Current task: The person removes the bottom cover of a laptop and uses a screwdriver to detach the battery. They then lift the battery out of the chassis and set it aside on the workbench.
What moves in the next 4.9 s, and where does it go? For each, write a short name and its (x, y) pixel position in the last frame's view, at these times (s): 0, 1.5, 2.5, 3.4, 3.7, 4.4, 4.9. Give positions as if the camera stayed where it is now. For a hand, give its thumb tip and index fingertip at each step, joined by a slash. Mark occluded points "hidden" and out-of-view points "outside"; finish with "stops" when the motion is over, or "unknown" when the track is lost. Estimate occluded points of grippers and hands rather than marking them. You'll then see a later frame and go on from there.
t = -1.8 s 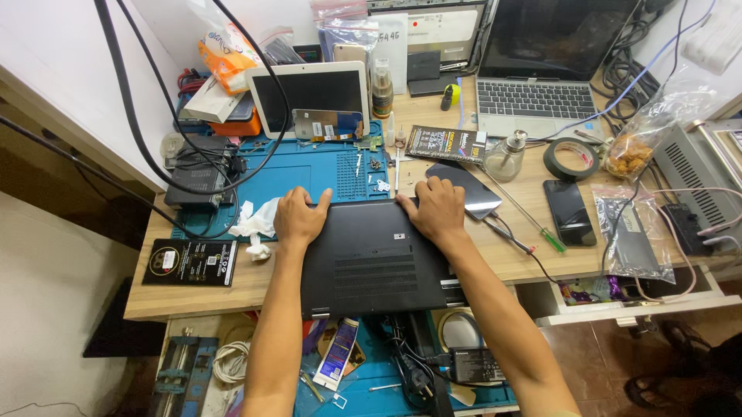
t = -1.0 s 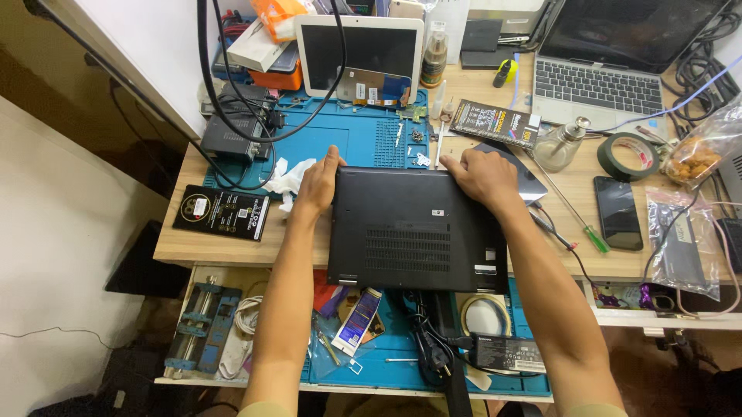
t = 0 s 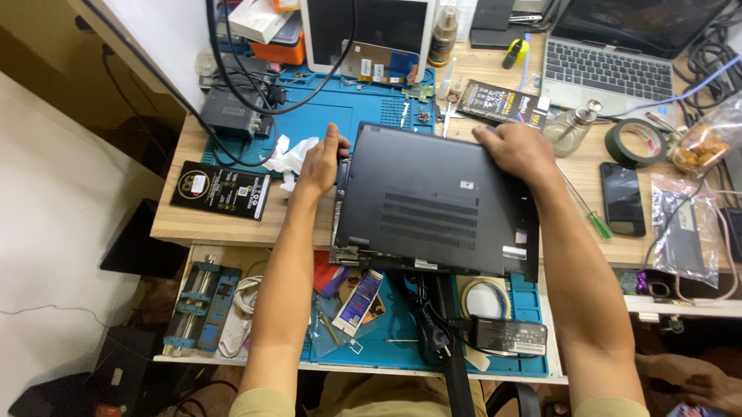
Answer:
black laptop bottom cover: (436, 199) (391, 256) (200, 244) (229, 219) stops
black laptop body with battery and green motherboard: (424, 218) (424, 218) (424, 218) (424, 218) (424, 218) (430, 194) (424, 201)
left hand: (329, 124)/(352, 148) (285, 273)/(288, 251) (152, 312)/(142, 288) (190, 316)/(205, 297) unknown
right hand: (477, 129)/(490, 149) (433, 164)/(441, 154) (523, 202)/(519, 180) (513, 221)/(508, 204) (517, 232)/(512, 215) (481, 257)/(486, 235) (430, 267)/(440, 242)

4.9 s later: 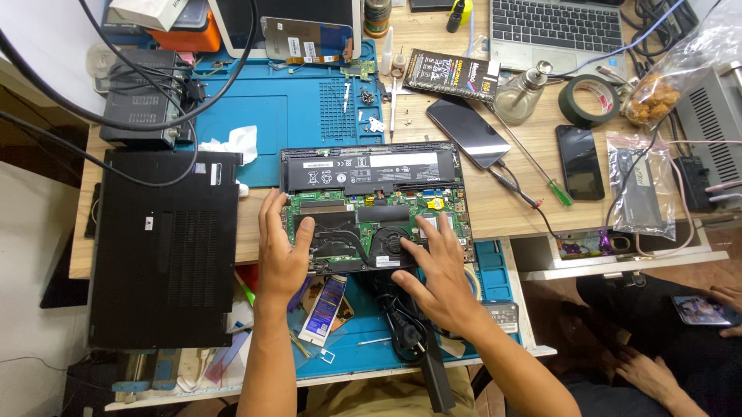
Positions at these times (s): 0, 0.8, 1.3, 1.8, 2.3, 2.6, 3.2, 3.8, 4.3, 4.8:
left hand: (310, 219)/(285, 193) (287, 218)/(283, 195) (348, 263)/(337, 231) (376, 281)/(336, 226) (378, 282)/(341, 228) (387, 283)/(353, 231) (378, 280)/(355, 230) (377, 281)/(354, 230) (383, 270)/(353, 224) (393, 240)/(364, 192)
right hand: (393, 274)/(402, 243) (390, 276)/(402, 244) (368, 286)/(378, 233) (381, 302)/(390, 248) (445, 264)/(468, 220) (460, 258)/(479, 217) (539, 185)/(538, 176) (541, 201)/(538, 194) (452, 211)/(446, 199) (387, 210)/(386, 199)

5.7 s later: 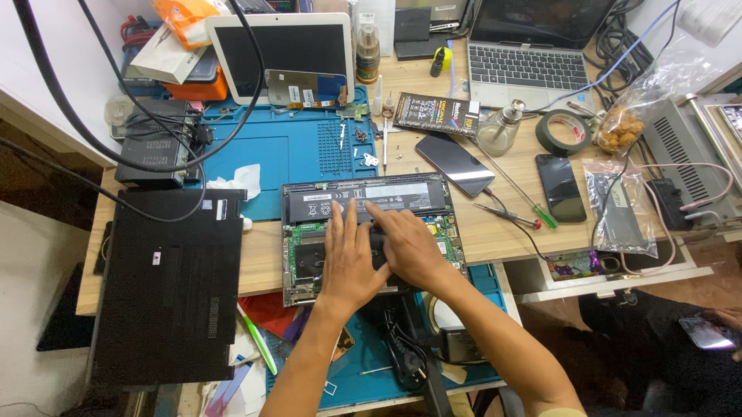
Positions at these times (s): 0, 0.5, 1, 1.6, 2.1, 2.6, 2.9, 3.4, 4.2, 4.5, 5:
left hand: (392, 262)/(370, 226) (396, 258)/(371, 226) (397, 256)/(372, 227) (394, 255)/(369, 226) (371, 232)/(370, 227) (371, 233)/(370, 234) (370, 233)/(370, 226) (370, 225)/(371, 227) (380, 250)/(374, 239) (384, 257)/(380, 238) (383, 260)/(381, 238)
right hand: (389, 236)/(370, 203) (386, 235)/(368, 195) (385, 228)/(368, 186) (386, 231)/(363, 200) (391, 230)/(376, 209) (385, 228)/(380, 222) (383, 229)/(380, 228) (383, 230)/(380, 229) (382, 256)/(382, 235) (388, 263)/(385, 244) (379, 222)/(378, 222)

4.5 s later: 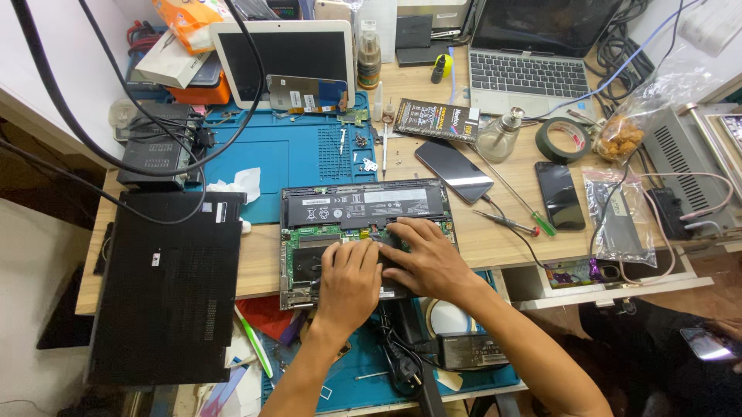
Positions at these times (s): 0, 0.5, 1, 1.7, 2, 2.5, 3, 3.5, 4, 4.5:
long green-handled screwdriver: (519, 197) (519, 197) (519, 197) (519, 197) (519, 197) (519, 197) (539, 198) (588, 193) (626, 176) (562, 81)
right hand: (384, 269)/(381, 249) (377, 227)/(376, 228) (376, 233)/(378, 230) (396, 186)/(383, 186) (380, 230)/(372, 229) (485, 174)/(481, 170) (531, 211)/(534, 211) (586, 203)/(588, 193) (589, 173)/(623, 146) (518, 122)/(545, 85)

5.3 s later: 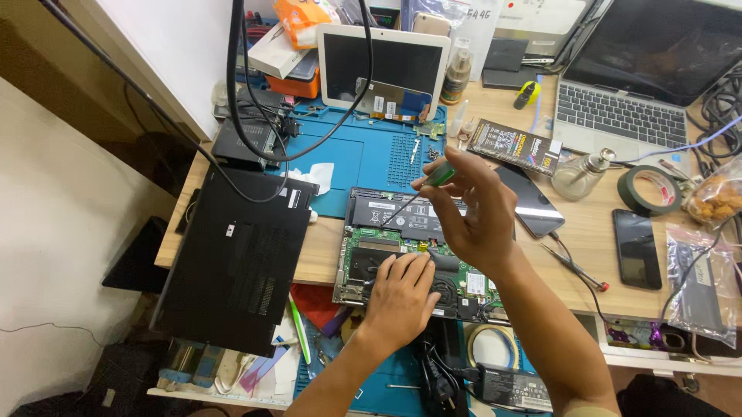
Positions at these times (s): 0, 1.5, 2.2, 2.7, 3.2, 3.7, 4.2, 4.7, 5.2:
long green-handled screwdriver: (417, 196) (532, 199) (563, 201) (564, 202) (464, 150) (374, 138) (361, 140) (334, 133) (342, 132)
left hand: (440, 295)/(434, 261) (432, 261)/(420, 239) (428, 248)/(435, 246) (434, 241)/(428, 240) (381, 217)/(357, 197) (380, 221)/(351, 195) (375, 221)/(343, 192) (369, 220)/(343, 192) (367, 220)/(344, 191)
right hand: (429, 192)/(452, 155) (522, 196)/(554, 160) (549, 200)/(587, 164) (553, 197)/(597, 158) (457, 148)/(490, 104) (376, 133)/(388, 90) (372, 135)/(380, 92) (364, 128)/(369, 82) (368, 123)/(380, 80)

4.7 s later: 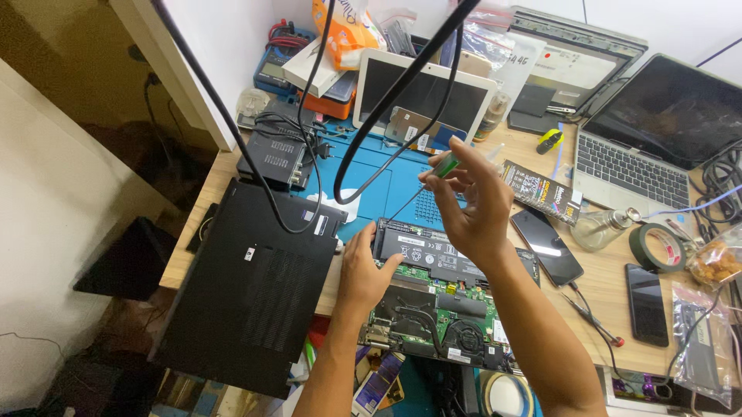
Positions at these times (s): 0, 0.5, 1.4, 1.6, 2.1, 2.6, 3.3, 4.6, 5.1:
long green-handled screwdriver: (423, 189) (424, 184) (421, 202) (417, 204) (427, 199) (430, 210) (446, 213) (455, 214) (449, 216)
left hand: (400, 258)/(373, 225) (399, 257)/(374, 224) (409, 239)/(365, 218) (403, 239)/(362, 217) (380, 218)/(371, 216) (385, 203)/(382, 220) (378, 200)/(385, 228) (378, 203)/(382, 226) (380, 205)/(385, 228)
right hand: (434, 177)/(456, 136) (433, 170)/(460, 133) (417, 185)/(421, 159) (416, 183)/(410, 159) (424, 177)/(435, 148) (418, 193)/(423, 171) (444, 193)/(451, 168) (458, 192)/(466, 155) (461, 188)/(461, 162)

